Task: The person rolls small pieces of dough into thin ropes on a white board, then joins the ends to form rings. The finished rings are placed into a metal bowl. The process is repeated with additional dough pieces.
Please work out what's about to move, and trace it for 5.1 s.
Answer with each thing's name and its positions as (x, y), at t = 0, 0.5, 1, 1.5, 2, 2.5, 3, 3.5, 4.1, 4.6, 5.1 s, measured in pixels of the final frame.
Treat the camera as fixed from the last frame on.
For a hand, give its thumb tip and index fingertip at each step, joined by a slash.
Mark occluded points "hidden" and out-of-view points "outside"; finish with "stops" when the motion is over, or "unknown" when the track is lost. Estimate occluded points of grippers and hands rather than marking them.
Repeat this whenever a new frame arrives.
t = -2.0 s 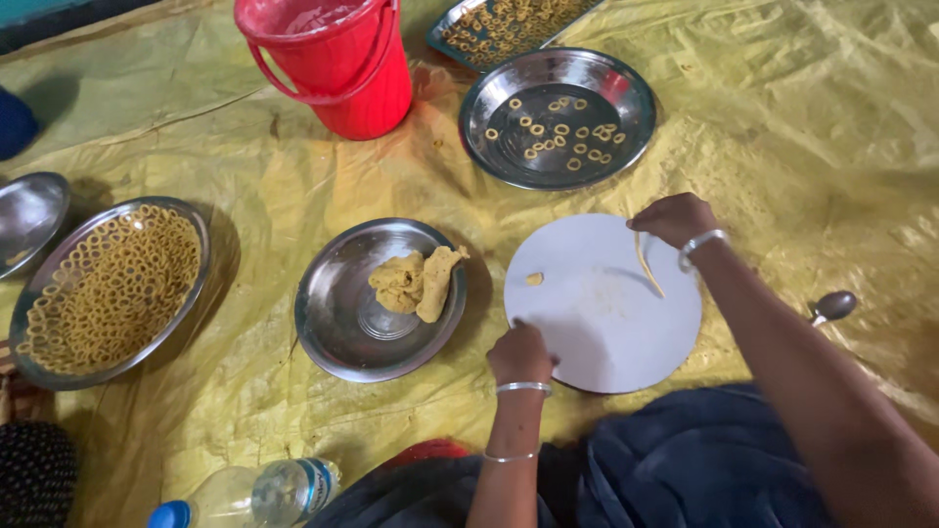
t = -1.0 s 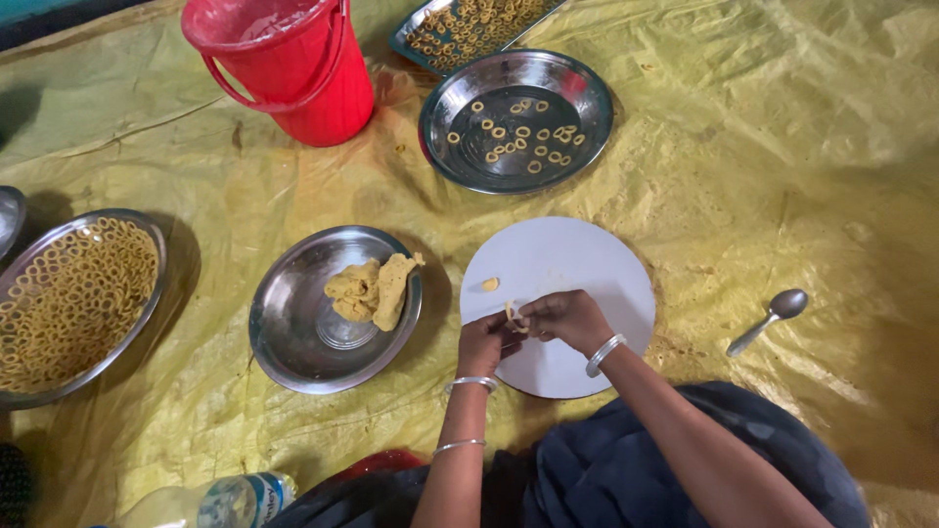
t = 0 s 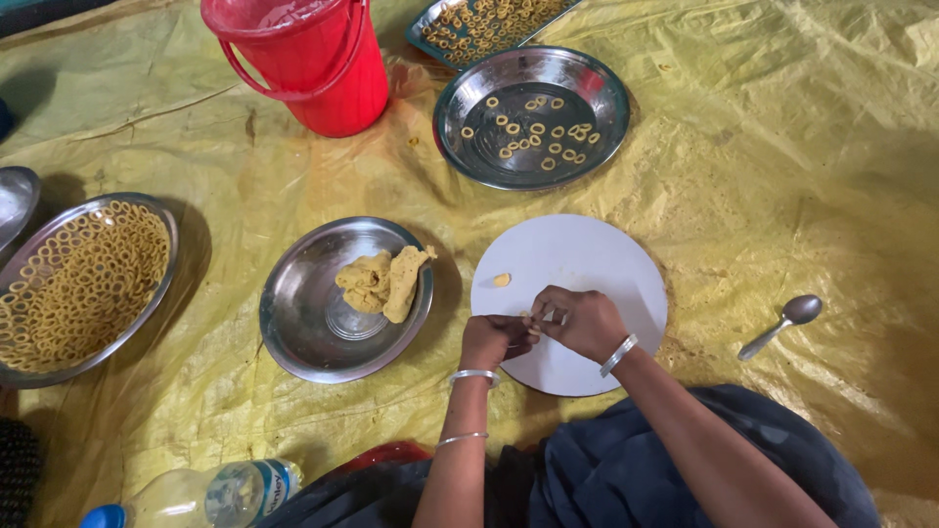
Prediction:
thin dough rope: (537, 317) (557, 306) (551, 323) (554, 336) (553, 344) (572, 311) (571, 304) (557, 306) (539, 304) (539, 311) (541, 314)
small dough ring: hidden (540, 336) (544, 340) (546, 349) (540, 355) (542, 352) (518, 225) (494, 100) stops
left hand: (527, 321)/(530, 325) (533, 331)/(537, 337) (536, 331)/(546, 342) (543, 340)/(547, 347) (546, 352)/(544, 357) (549, 351)/(548, 355) (540, 189)/(531, 175) (554, 324)/(562, 323) (526, 302)/(526, 295) (525, 301)/(527, 304) (531, 310)/(530, 307)
right hand: (536, 326)/(542, 313) (542, 320)/(537, 309) (550, 326)/(536, 328) (558, 343)/(550, 337) (558, 345)/(554, 341) (570, 313)/(572, 311) (579, 304)/(575, 305) (556, 295)/(557, 290) (551, 305)/(550, 295) (547, 308)/(543, 299) (549, 311)/(543, 305)

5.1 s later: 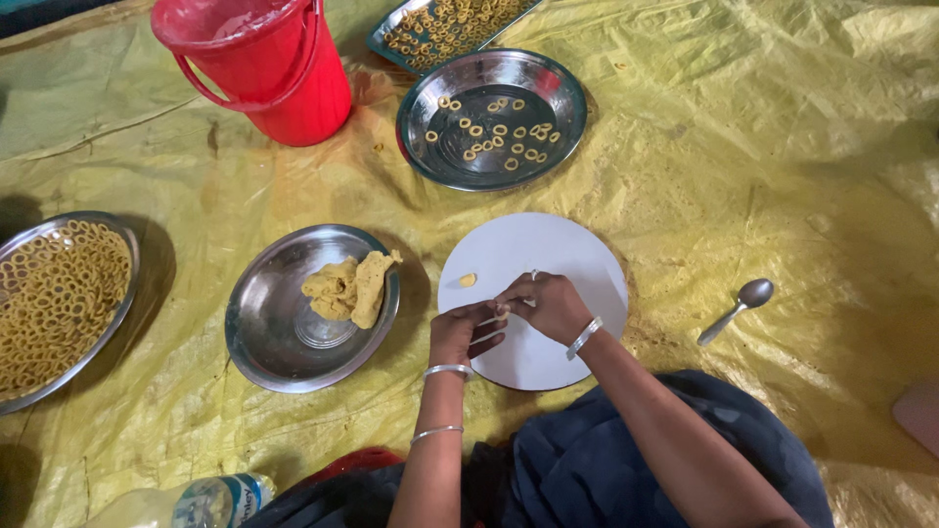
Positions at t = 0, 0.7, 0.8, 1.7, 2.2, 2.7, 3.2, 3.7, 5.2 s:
thin dough rope: (500, 309) (525, 280) hidden hidden hidden hidden hidden hidden hidden
small piece of yellow dough: (468, 279) (468, 279) (468, 279) (468, 279) (448, 268) hidden hidden hidden hidden
left hand: (490, 306)/(491, 303) (494, 323)/(489, 302) (495, 322)/(488, 300) (467, 315)/(472, 311) (468, 277)/(464, 265) (536, 284)/(495, 249) (560, 318)/(535, 265) (535, 242)/(484, 212) (577, 315)/(554, 258)
right hand: (507, 306)/(501, 300) (527, 282)/(526, 266) (525, 289)/(519, 281) (567, 249)/(577, 220) (560, 260)/(553, 244) (574, 240)/(568, 224) (556, 287)/(567, 271) (570, 293)/(572, 298) (585, 257)/(649, 210)

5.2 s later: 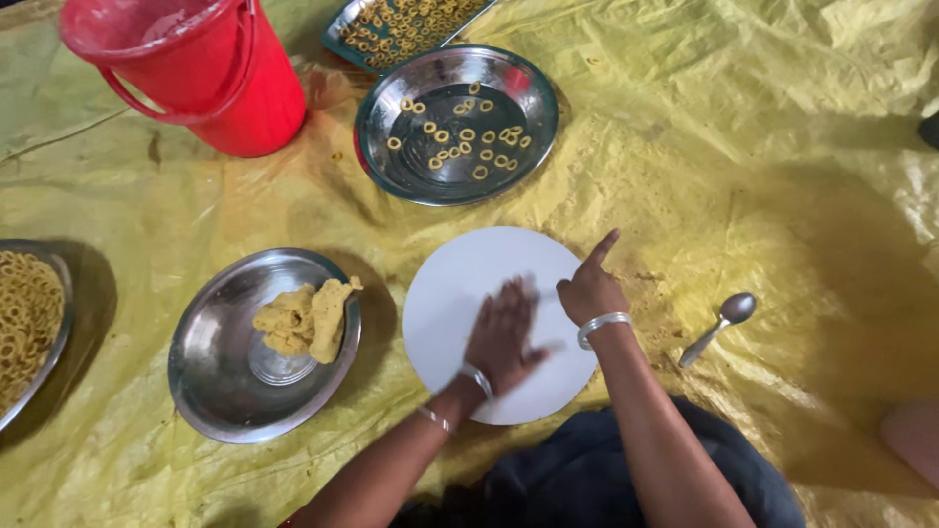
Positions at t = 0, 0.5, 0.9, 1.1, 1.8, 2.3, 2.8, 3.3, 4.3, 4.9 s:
small piece of yellow dough: hidden hidden hidden hidden (507, 292) (503, 306) (498, 320) (488, 302) (513, 311) (507, 281)
left hand: (552, 347)/(526, 285) (515, 257)/(483, 216) (557, 338)/(507, 295) (526, 250)/(487, 219) (522, 244)/(483, 200) (566, 359)/(531, 302) (566, 338)/(541, 282) (547, 265)/(514, 221) (559, 348)/(529, 291) (538, 295)/(508, 246)
right hand: (559, 282)/(624, 232) (550, 260)/(623, 235) stops

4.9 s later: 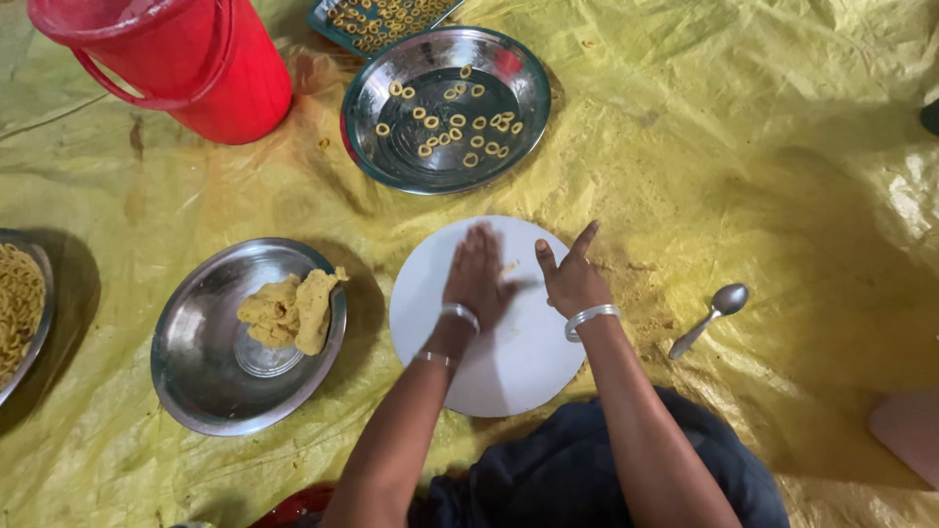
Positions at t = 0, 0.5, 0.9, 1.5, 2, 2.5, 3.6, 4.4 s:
small piece of yellow dough: (491, 270) (504, 305) (494, 299) (485, 294) (497, 328) (505, 305) (495, 301) (503, 288)
left hand: (523, 284)/(493, 234) (526, 320)/(512, 280) (580, 284)/(558, 229) (549, 254)/(529, 212) (548, 350)/(518, 284) (541, 302)/(514, 249) (560, 333)/(525, 276) (533, 281)/(502, 232)
right hand: (537, 243)/(606, 224) (538, 241)/(608, 225) (583, 221)/(653, 212) (591, 214)/(653, 213) (590, 213)/(653, 206) (575, 218)/(641, 212) (570, 220)/(637, 214) (556, 229)/(623, 215)

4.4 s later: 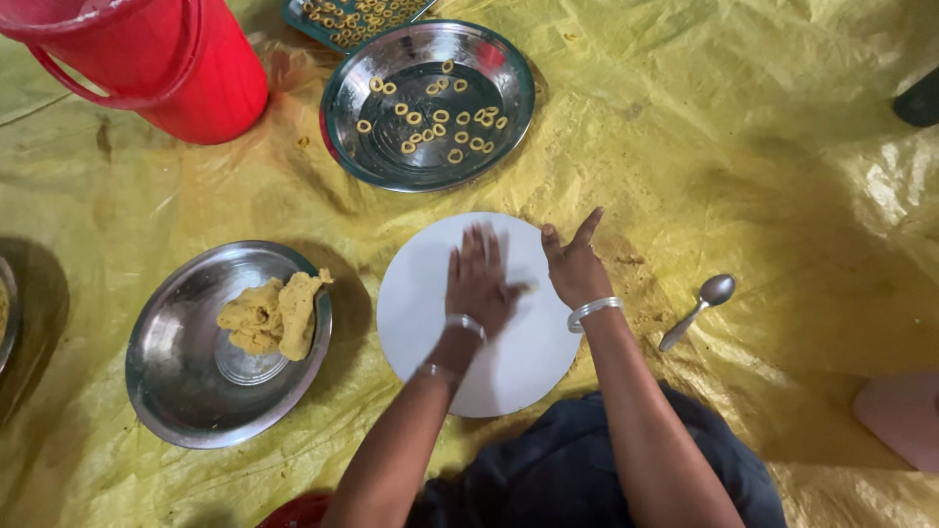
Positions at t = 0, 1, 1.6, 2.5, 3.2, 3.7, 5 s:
small piece of yellow dough: (491, 290) (489, 278) (485, 301) (493, 294) (486, 326) (492, 317) (492, 326)
left hand: (522, 283)/(489, 232) (523, 247)/(481, 203) (550, 272)/(517, 225) (504, 245)/(462, 204) (540, 325)/(508, 268) (547, 313)/(513, 252) (430, 344)/(445, 340)
right hand: (545, 229)/(611, 214) (541, 235)/(608, 218) (542, 230)/(610, 215) (545, 229)/(619, 215) (539, 229)/(610, 211) (541, 229)/(610, 210) (529, 319)/(519, 318)

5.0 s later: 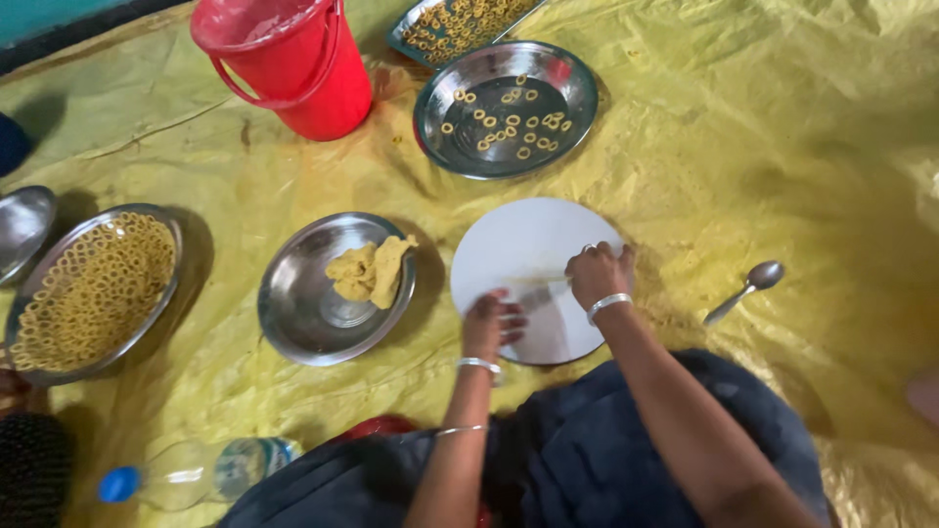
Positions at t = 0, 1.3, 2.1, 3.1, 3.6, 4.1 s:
small piece of yellow dough: (546, 282) (530, 290) (519, 288) (512, 289) (514, 295) (518, 306)
left hand: (492, 292)/(505, 293) (526, 292)/(525, 286) (516, 289)/(522, 281) (508, 285)/(515, 287) (513, 292)/(516, 293) (515, 307)/(495, 273)
right hand: (578, 276)/(570, 275) (557, 315)/(562, 298) (535, 293)/(535, 289) (528, 298)/(525, 285) (520, 302)/(515, 293) (522, 305)/(521, 296)

